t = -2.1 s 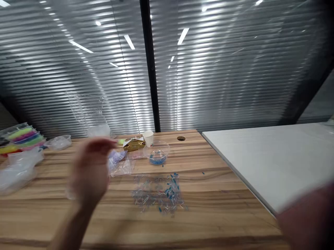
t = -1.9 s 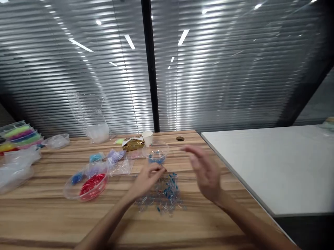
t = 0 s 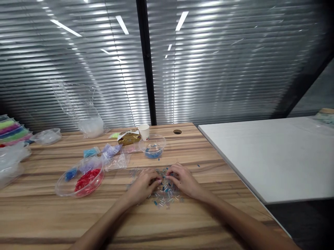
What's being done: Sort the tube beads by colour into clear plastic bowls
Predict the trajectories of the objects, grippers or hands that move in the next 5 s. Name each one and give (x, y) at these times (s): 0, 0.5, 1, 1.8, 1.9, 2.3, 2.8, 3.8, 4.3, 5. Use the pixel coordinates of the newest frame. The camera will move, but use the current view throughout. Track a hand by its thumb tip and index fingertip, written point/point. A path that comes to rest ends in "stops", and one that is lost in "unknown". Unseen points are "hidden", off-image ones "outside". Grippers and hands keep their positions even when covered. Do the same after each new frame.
left hand: (161, 182)/(163, 183) (159, 185)/(163, 184) (159, 183)/(161, 182) (159, 182)/(161, 183) (159, 182)/(161, 183) (157, 181)/(159, 183) (157, 181)/(159, 182) (156, 178)/(160, 177) (158, 175)/(161, 175) (161, 172)/(158, 171)
right hand: (167, 177)/(168, 178) (167, 176)/(168, 177) (167, 176)/(165, 176) (163, 186)/(161, 187) (162, 187)/(160, 188) (164, 188)/(162, 189) (165, 189)/(162, 191) (164, 189)/(162, 190) (164, 188)/(161, 188) (165, 177)/(165, 177)

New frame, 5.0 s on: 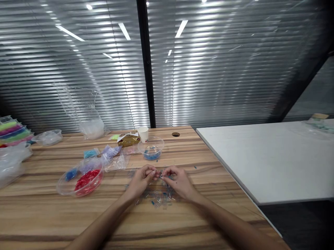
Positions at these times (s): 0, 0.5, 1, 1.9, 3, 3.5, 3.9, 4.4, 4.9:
handful of blue tube beads: hidden (161, 176) (159, 179) hidden hidden (159, 183) (153, 173) stops
left hand: (158, 172)/(156, 172) (162, 177)/(161, 174) (161, 177)/(161, 175) (161, 179)/(160, 175) (154, 174)/(156, 170) (159, 175)/(164, 178) (153, 171)/(157, 169) stops
right hand: (163, 177)/(163, 177) (163, 176)/(163, 175) (161, 179)/(161, 179) (162, 177)/(158, 178) (164, 191)/(164, 193) (164, 176)/(163, 179) (161, 183)/(160, 184) (155, 205)/(155, 203) (154, 205)/(152, 205)

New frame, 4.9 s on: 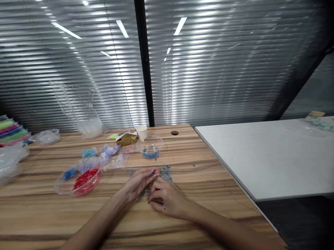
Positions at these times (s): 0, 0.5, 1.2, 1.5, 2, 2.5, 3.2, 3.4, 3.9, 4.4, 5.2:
blue tube bead: (149, 202) (163, 225) (162, 226) (160, 221) hidden hidden hidden hidden hidden hidden hidden
handful of blue tube beads: (152, 174) (151, 173) (151, 174) (151, 174) (159, 182) (155, 178) (150, 173) (157, 179) (152, 174) (154, 177) (159, 182)
left hand: (154, 171)/(156, 169) (153, 170)/(156, 169) (152, 170)/(156, 169) (152, 170)/(156, 169) (158, 174)/(162, 176) (149, 169)/(151, 165) (152, 170)/(156, 169) (156, 173)/(162, 173) (153, 172)/(156, 169) (154, 174)/(157, 169) (158, 174)/(164, 177)
right hand: (153, 203)/(151, 203) (155, 197)/(156, 200) (161, 230)/(163, 226) (159, 223)/(161, 224) (161, 177)/(159, 178) (162, 175)/(160, 175) (166, 169)/(165, 171) (163, 169)/(163, 171) (166, 178)/(165, 178) (167, 184)/(165, 183) (164, 175)/(163, 178)

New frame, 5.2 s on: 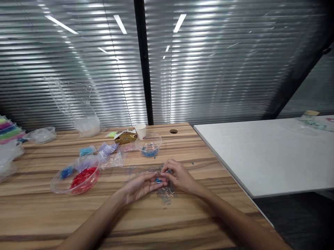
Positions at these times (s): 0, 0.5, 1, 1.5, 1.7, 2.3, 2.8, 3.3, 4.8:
handful of blue tube beads: (158, 181) (155, 176) (152, 172) (154, 178) (155, 178) hidden hidden (152, 171) hidden
left hand: (158, 172)/(163, 175) (153, 172)/(156, 167) (152, 170)/(155, 167) (155, 171)/(161, 172) (155, 172)/(159, 172) (152, 171)/(155, 166) (152, 172)/(155, 166) (152, 171)/(155, 167) (157, 177)/(160, 174)
right hand: (163, 173)/(162, 176) (170, 167)/(169, 169) (173, 172)/(171, 174) (164, 170)/(164, 172) (161, 173)/(159, 175) (169, 171)/(167, 172) (169, 171)/(167, 172) (168, 171)/(168, 172) (164, 165)/(163, 166)

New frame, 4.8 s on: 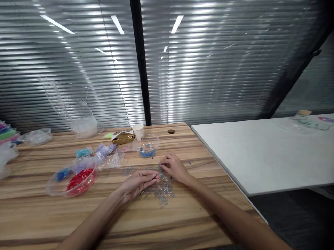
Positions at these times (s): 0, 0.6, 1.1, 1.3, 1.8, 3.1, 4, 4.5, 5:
left hand: (155, 177)/(157, 175) (153, 173)/(157, 172) (153, 172)/(157, 172) (153, 172)/(156, 171) (151, 171)/(156, 170) (152, 173)/(156, 170) stops

